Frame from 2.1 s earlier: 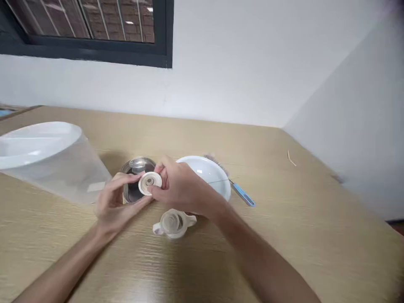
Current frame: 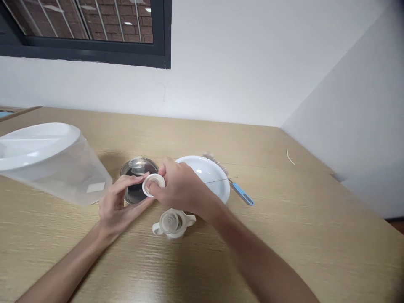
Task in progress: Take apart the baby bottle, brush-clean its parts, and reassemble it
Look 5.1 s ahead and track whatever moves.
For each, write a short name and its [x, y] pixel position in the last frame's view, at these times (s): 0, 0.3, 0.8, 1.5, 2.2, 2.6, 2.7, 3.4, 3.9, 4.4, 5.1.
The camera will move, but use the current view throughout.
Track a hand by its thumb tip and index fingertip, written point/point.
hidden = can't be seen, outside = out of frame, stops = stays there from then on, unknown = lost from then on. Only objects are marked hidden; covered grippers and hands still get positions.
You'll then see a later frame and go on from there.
clear baby bottle with white handles: [174, 225] [174, 225] [174, 225] [174, 225] [174, 225] [172, 224] [172, 224] [170, 224] [170, 227] [170, 226] [164, 228]
white screw collar with nipple: [153, 185] [153, 185] [152, 185] [144, 188] [180, 180] [186, 185] [187, 186] [174, 223] [170, 223] [169, 224] hidden
left hand: [152, 196]/[139, 180] [153, 195]/[138, 177] [155, 196]/[139, 176] [150, 201]/[128, 184] [172, 232]/[172, 208] [176, 231]/[179, 206] [175, 231]/[179, 204] [171, 234]/[181, 215] [172, 247]/[179, 213] [171, 242]/[174, 220] [166, 238]/[169, 225]
right hand: [150, 182]/[163, 180] [152, 181]/[162, 182] [164, 181]/[165, 185] [142, 171]/[157, 193] [169, 188]/[172, 172] [177, 190]/[178, 179] [178, 190]/[179, 179] [175, 238]/[165, 220] [174, 238]/[158, 220] [175, 233]/[159, 226] [167, 235]/[172, 243]

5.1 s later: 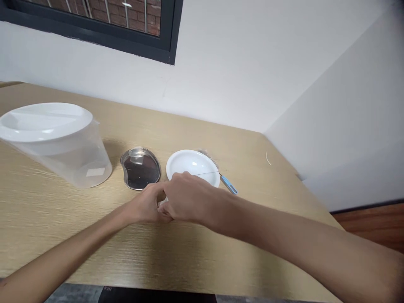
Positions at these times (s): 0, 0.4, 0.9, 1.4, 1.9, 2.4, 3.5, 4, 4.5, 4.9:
clear baby bottle with white handles: [165, 209] [164, 207] [166, 204] [174, 205] [169, 206] [175, 207] [173, 203] stops
clear dome bottle cap: [136, 156] [136, 156] [136, 156] [136, 156] [136, 156] [136, 156] [192, 163] [177, 194] stops
left hand: [169, 215]/[172, 205] [175, 217]/[176, 202] [174, 217]/[176, 199] [176, 219]/[176, 193] [169, 215]/[173, 199] [174, 221]/[177, 195] [174, 215]/[177, 189] [175, 215]/[178, 191] [178, 210]/[174, 189] [177, 210]/[175, 189]
right hand: [173, 209]/[179, 214] [156, 206]/[177, 205] [175, 208]/[180, 206] [164, 175]/[192, 186] [170, 208]/[177, 197] [143, 159]/[158, 164] [188, 172]/[187, 154] [177, 206]/[173, 185] stops

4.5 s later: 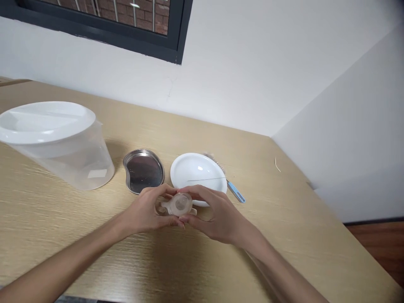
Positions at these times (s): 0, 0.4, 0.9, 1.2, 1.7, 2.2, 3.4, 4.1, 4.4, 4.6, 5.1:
clear baby bottle with white handles: [176, 210] [177, 209] [177, 209] [177, 209] [177, 222] [181, 240] [176, 234] [177, 234] [177, 235] [177, 236] [181, 226]
white screw collar with nipple: [180, 205] [180, 206] [180, 205] [179, 205] [183, 205] [187, 207] [183, 201] [184, 202] [184, 203] [185, 203] [186, 212]
clear dome bottle cap: [182, 203] [182, 203] [183, 203] [182, 203] [186, 198] [189, 198] [185, 192] [186, 193] [186, 193] [187, 193] [188, 203]
left hand: [184, 222]/[179, 196] [183, 222]/[180, 197] [181, 221]/[179, 198] [180, 221]/[180, 197] [183, 230]/[186, 194] [187, 236]/[186, 192] [182, 230]/[180, 190] [182, 233]/[180, 192] [183, 234]/[182, 193] [183, 235]/[182, 194] [184, 241]/[185, 198]
right hand: [183, 218]/[178, 194] [185, 218]/[176, 194] [184, 219]/[176, 196] [184, 219]/[175, 195] [188, 207]/[183, 187] [199, 202]/[188, 188] [193, 218]/[200, 226] [196, 216]/[202, 226] [198, 213]/[202, 227] [198, 213]/[204, 226] [201, 213]/[201, 223]

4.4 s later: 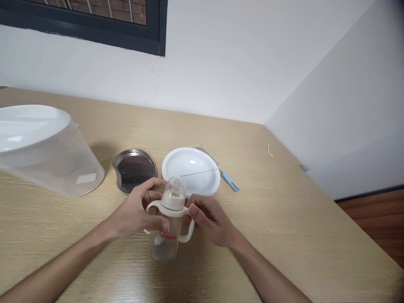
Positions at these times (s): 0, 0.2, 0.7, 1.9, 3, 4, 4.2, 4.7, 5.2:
clear baby bottle with white handles: [167, 232] [167, 233] [171, 223] [172, 216] stops
white screw collar with nipple: [174, 199] [174, 199] [176, 207] [175, 210] stops
clear dome bottle cap: [175, 189] [175, 189] [178, 199] [176, 206] [173, 210] [170, 216] [171, 216] [172, 214] [212, 183]
left hand: [172, 231]/[172, 189] [173, 231]/[172, 190] [175, 237]/[175, 194] [174, 231]/[176, 195] [166, 225]/[170, 216] [169, 221]/[171, 216] [171, 222]/[171, 217] [171, 222]/[171, 217] [174, 225]/[173, 217]
right hand: [187, 207]/[194, 221] [187, 208]/[195, 220] [190, 207]/[192, 217] [179, 220]/[190, 215] [160, 216]/[170, 204] [155, 222]/[174, 217] [159, 222]/[173, 218] [163, 222]/[172, 217] [196, 196]/[199, 174]

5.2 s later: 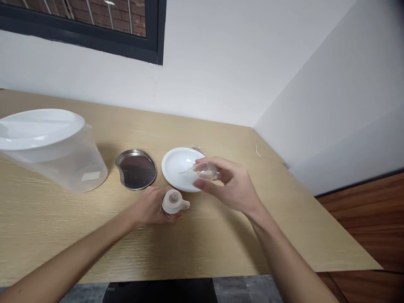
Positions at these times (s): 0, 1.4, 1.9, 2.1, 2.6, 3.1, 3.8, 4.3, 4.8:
clear baby bottle with white handles: [174, 205] [167, 201] [165, 202] [165, 201] [166, 203] stops
white screw collar with nipple: [172, 200] [166, 198] [165, 193] [166, 193] [165, 200] [159, 196] [180, 179] [184, 187] [185, 184]
clear dome bottle cap: [206, 171] [192, 173] [191, 166] stops
bottle straw with round disc: hidden hidden hidden hidden hidden hidden [172, 185] [179, 191] [180, 187]
left hand: [175, 213]/[173, 206] [170, 208]/[170, 197] [166, 207]/[165, 201] [162, 209]/[164, 202] [167, 209]/[169, 204] [163, 209]/[167, 203] [172, 197]/[172, 182] [170, 196]/[174, 198] [169, 196]/[175, 196]
right hand: [193, 182]/[195, 166] [189, 177]/[190, 170] [156, 206]/[168, 192] [156, 199]/[166, 195] [158, 208]/[160, 179] [157, 201]/[164, 188] [177, 175]/[177, 178] [186, 178]/[183, 194] [192, 172]/[184, 189]

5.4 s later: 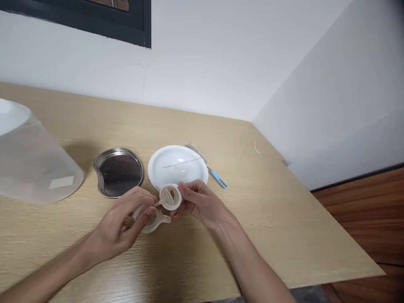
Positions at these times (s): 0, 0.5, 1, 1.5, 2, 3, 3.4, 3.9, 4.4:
white screw collar with nipple: [170, 197] [174, 194] [194, 171] [190, 169] [189, 169] [190, 171] [187, 185] [184, 187] hidden
left hand: [151, 209]/[158, 211] [152, 208]/[157, 211] [149, 204]/[156, 206] [149, 204]/[156, 204] [148, 204]/[156, 205] [149, 204]/[155, 206] [149, 206]/[154, 207] [149, 204]/[156, 202] [153, 207]/[160, 206]
right hand: [179, 182]/[169, 203] [186, 179]/[177, 196] [189, 172]/[189, 157] [188, 171]/[201, 167] [189, 172]/[190, 164] [188, 172]/[192, 165] [186, 185]/[187, 180] [183, 182]/[187, 180] [155, 212]/[156, 191]

